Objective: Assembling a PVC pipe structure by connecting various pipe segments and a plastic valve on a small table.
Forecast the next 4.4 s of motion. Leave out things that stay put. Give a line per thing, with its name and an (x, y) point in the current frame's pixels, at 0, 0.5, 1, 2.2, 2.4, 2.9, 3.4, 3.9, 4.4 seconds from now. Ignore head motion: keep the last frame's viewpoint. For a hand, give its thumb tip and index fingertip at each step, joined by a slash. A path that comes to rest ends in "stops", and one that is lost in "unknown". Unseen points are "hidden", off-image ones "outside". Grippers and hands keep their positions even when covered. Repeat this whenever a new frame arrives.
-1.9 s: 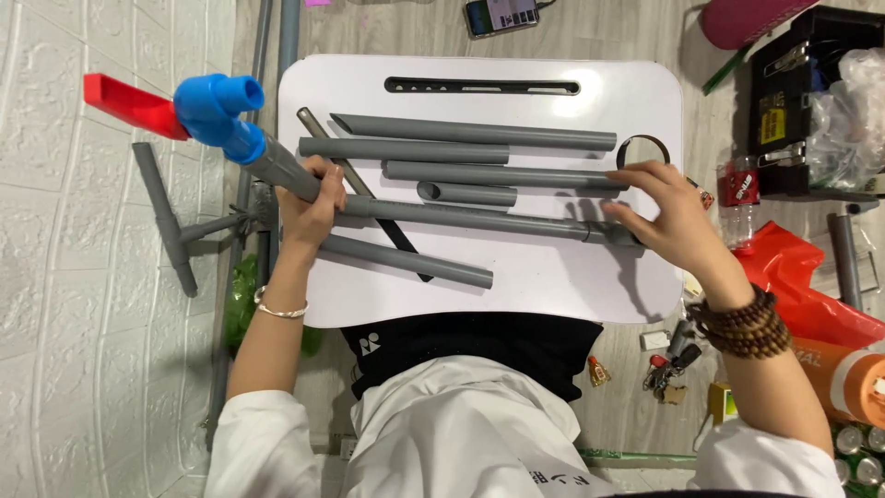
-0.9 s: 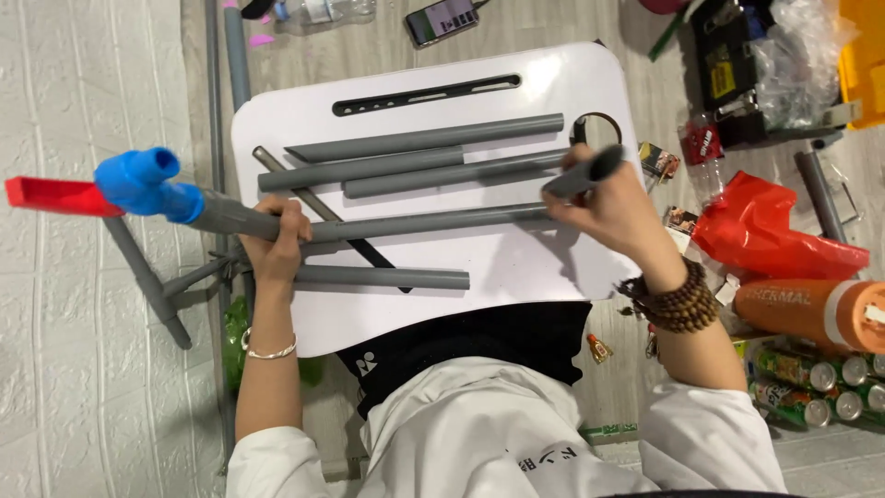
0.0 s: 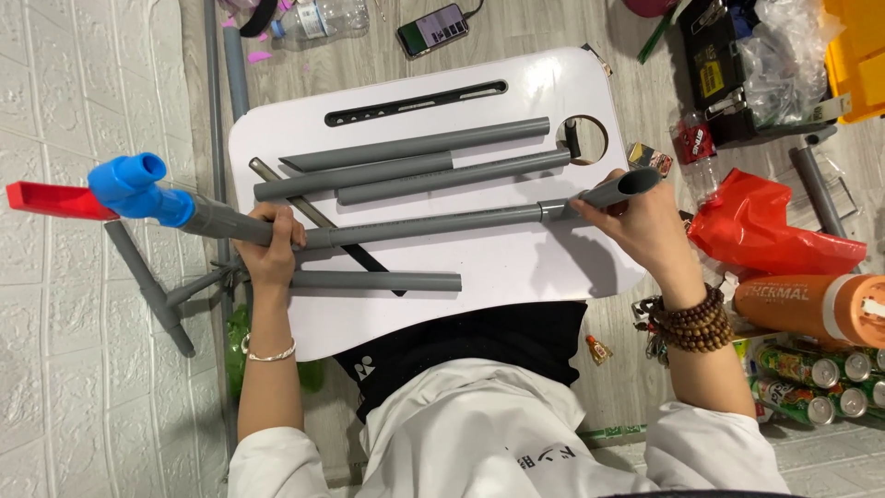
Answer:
blue plastic valve with red handle and gray adapter: (126, 190) (122, 192) (116, 194) (172, 152) (171, 140) (173, 146) (164, 136) (171, 163) (207, 131)
left hand: (283, 203)/(298, 232) (285, 204)/(298, 229) (288, 204)/(299, 232) (295, 200)/(301, 238) (295, 201)/(301, 240) (295, 203)/(301, 239) (293, 199)/(301, 234) (272, 260)/(272, 208) (137, 268)/(196, 222)
right hand: (576, 203)/(596, 197) (577, 204)/(598, 179) (595, 167)/(598, 191) (602, 162)/(608, 182) (597, 160)/(600, 182) (588, 166)/(589, 184) (567, 225)/(616, 181) (560, 223)/(596, 182) (562, 217)/(586, 186)

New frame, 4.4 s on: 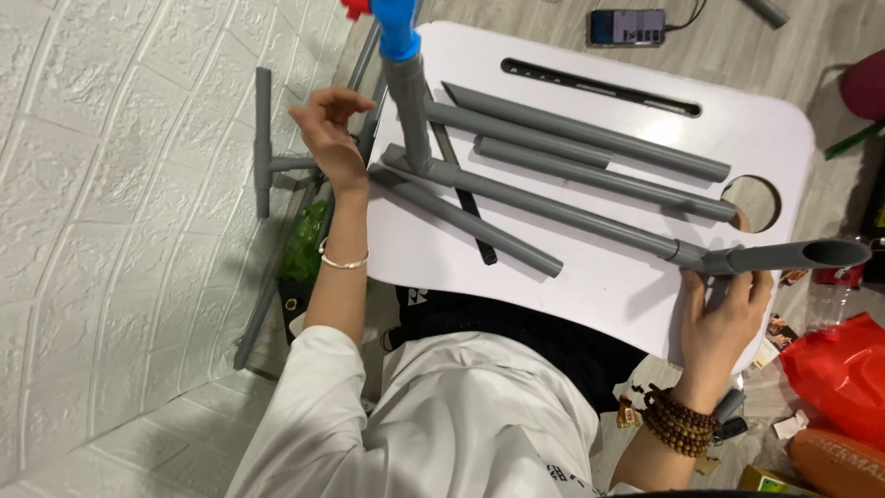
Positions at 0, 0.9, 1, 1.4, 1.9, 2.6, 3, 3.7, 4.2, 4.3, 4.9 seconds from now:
blue plastic valve with red handle and gray adapter: (396, 19) (396, 17) (400, 12) outside (337, 52) (326, 31) (358, 32) (363, 51) (366, 53) (368, 50) (370, 57)
short gray PVC pipe with angled end: (791, 256) (791, 255) (791, 252) (789, 262) (784, 278) (792, 271) (800, 269) (800, 277) stops
left hand: (293, 113)/(355, 98) (391, 129)/(436, 140) (395, 130)/(438, 138) (446, 146)/(433, 135) (428, 118)/(418, 137) (430, 92)/(407, 138) (435, 113)/(418, 125) (438, 114)/(424, 128) (439, 113)/(426, 128) (438, 113)/(426, 126) (439, 105)/(425, 140)
right hand: (692, 269)/(740, 250) (695, 272)/(726, 257) (696, 273)/(726, 257) (688, 277)/(752, 245) (734, 254)/(749, 258) (758, 236)/(757, 277) (765, 235)/(760, 269) (773, 241)/(761, 270) stops

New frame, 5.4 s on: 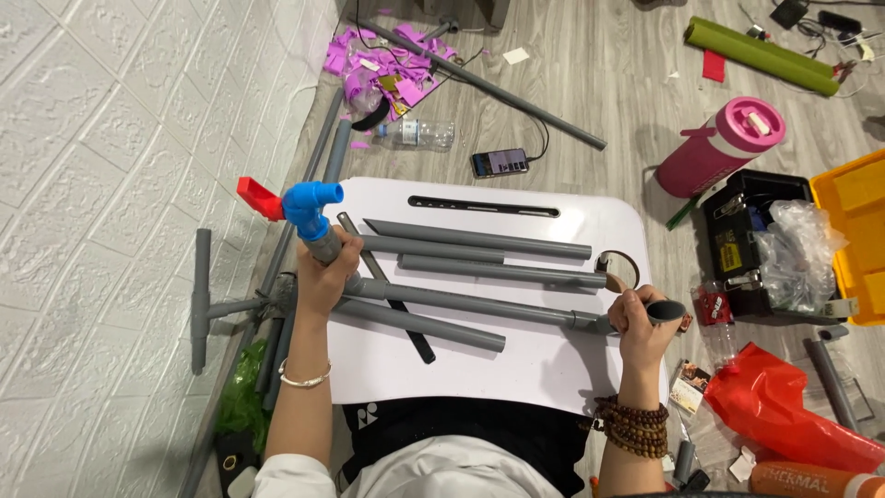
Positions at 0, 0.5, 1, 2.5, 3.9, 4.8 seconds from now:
blue plastic valve with red handle and gray adapter: (306, 208) (306, 207) (306, 201) (311, 199) (304, 210) (287, 201)
left hand: (359, 235)/(355, 256) (358, 235)/(356, 252) (358, 232)/(353, 254) (322, 256)/(355, 250) (316, 263)/(354, 256) (358, 233)/(351, 276)
right hand: (628, 288)/(627, 317) (627, 290)/(624, 316) (626, 288)/(621, 313) (635, 289)/(635, 313) (627, 290)/(626, 313) (609, 317)/(632, 335)

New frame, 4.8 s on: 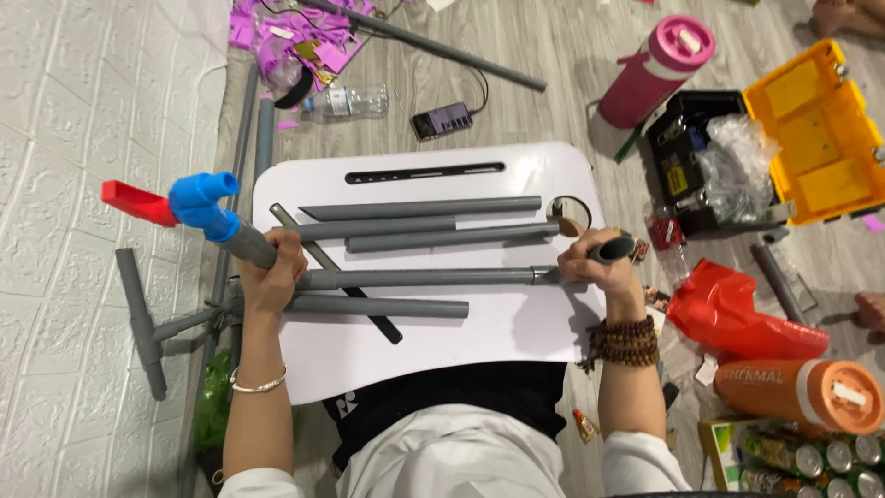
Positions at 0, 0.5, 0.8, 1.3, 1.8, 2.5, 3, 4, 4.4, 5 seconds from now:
blue plastic valve with red handle and gray adapter: (198, 203) (177, 194) (174, 193) (189, 177) (218, 170) (225, 159) (220, 163) (218, 162) (209, 176) (209, 193)
short gray PVC pipe with angled end: (604, 253) (599, 247) (600, 247) (603, 236) stops
left hand: (289, 225)/(293, 271) (278, 221)/(295, 260) (277, 219)/(292, 263) (287, 223)/(296, 262) (305, 223)/(289, 253) (278, 200)/(294, 219) (313, 224)/(287, 265) (285, 205)/(292, 245) (262, 209)/(289, 244) (294, 211)/(298, 261)
right hand: (565, 263)/(589, 277) (572, 225)/(570, 258) (583, 224)/(575, 253) (561, 247)/(586, 263) (568, 232)/(598, 255) (588, 206)/(592, 234) (565, 228)/(596, 246) (571, 216)/(586, 246) (593, 211)/(587, 235) (568, 216)/(590, 245)

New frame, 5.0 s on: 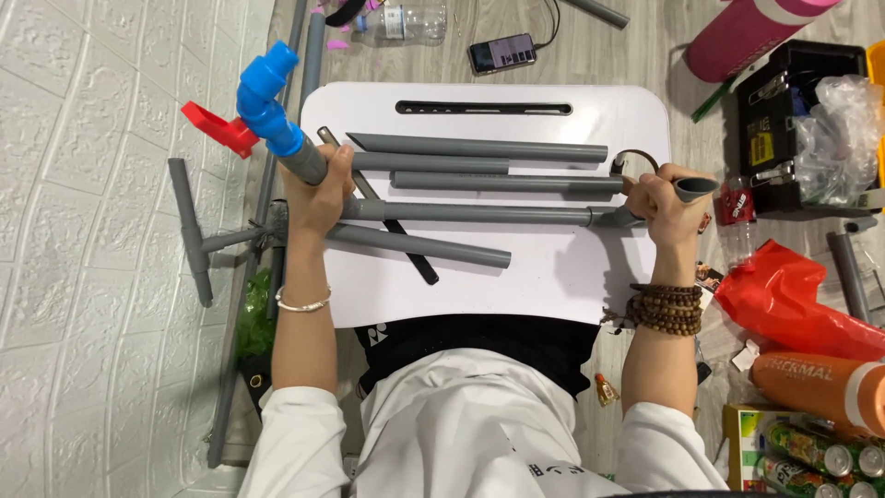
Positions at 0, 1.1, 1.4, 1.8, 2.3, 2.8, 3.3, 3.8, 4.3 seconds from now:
blue plastic valve with red handle and gray adapter: (261, 105) (276, 82) (277, 48) (296, 71) (311, 73) (291, 94) (279, 100) (299, 91) (287, 95)
gray PVC pipe assembly with tee joints: (477, 213) (478, 216) (478, 219) (478, 215) (453, 218) (462, 213) (446, 215) (440, 202) (468, 223)
short gray PVC pipe with angled end: (679, 194) (672, 187) (666, 185) (667, 191) (661, 192) (665, 190) (652, 195) (644, 155) (669, 216)
left hand: (346, 135)/(345, 189) (359, 146)/(345, 186) (365, 146)/(358, 183) (358, 153)/(359, 182) (362, 161)/(352, 186) (372, 173)/(357, 190) (353, 160)/(349, 180) (353, 154)/(353, 177) (364, 153)/(351, 177)
right hand: (638, 173)/(657, 209) (614, 192)/(625, 173) (623, 188)/(625, 180) (725, 167)/(792, 134) (310, 201)/(293, 124) (243, 152)/(273, 161) (225, 131)/(239, 123) (281, 161)/(315, 147) (240, 100)/(293, 126)

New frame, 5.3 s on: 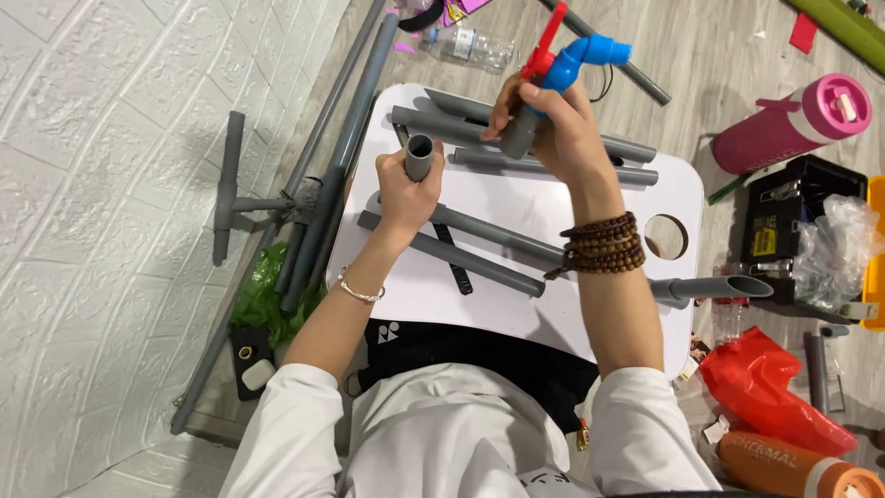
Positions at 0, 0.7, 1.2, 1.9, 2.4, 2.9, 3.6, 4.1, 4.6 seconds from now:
blue plastic valve with red handle and gray adapter: (563, 69) (527, 112) (543, 146) (537, 211) (548, 244) (536, 282) (514, 285) (524, 260) (515, 252)
gray PVC pipe assembly with tee joints: (526, 245) (532, 245) (542, 243) (534, 244) (581, 242) stops
short gray PVC pipe with angled end: (725, 286) (725, 287) (725, 265) (699, 225) (698, 210) stops
left hand: (440, 147)/(420, 183) (433, 141)/(420, 188) (448, 151)/(427, 187) (438, 155)/(420, 128) (490, 218)/(475, 168) (550, 295)/(545, 280) (541, 279)/(518, 301) (548, 254)/(539, 265) (521, 243)/(521, 246)
right hand: (518, 85)/(507, 106) (525, 133)/(530, 113) (544, 169)/(549, 134) (547, 242)/(556, 216) (579, 271)/(548, 264) (545, 311)/(544, 316) (511, 324)/(524, 311) (562, 293)/(528, 286) (541, 309)/(576, 266)

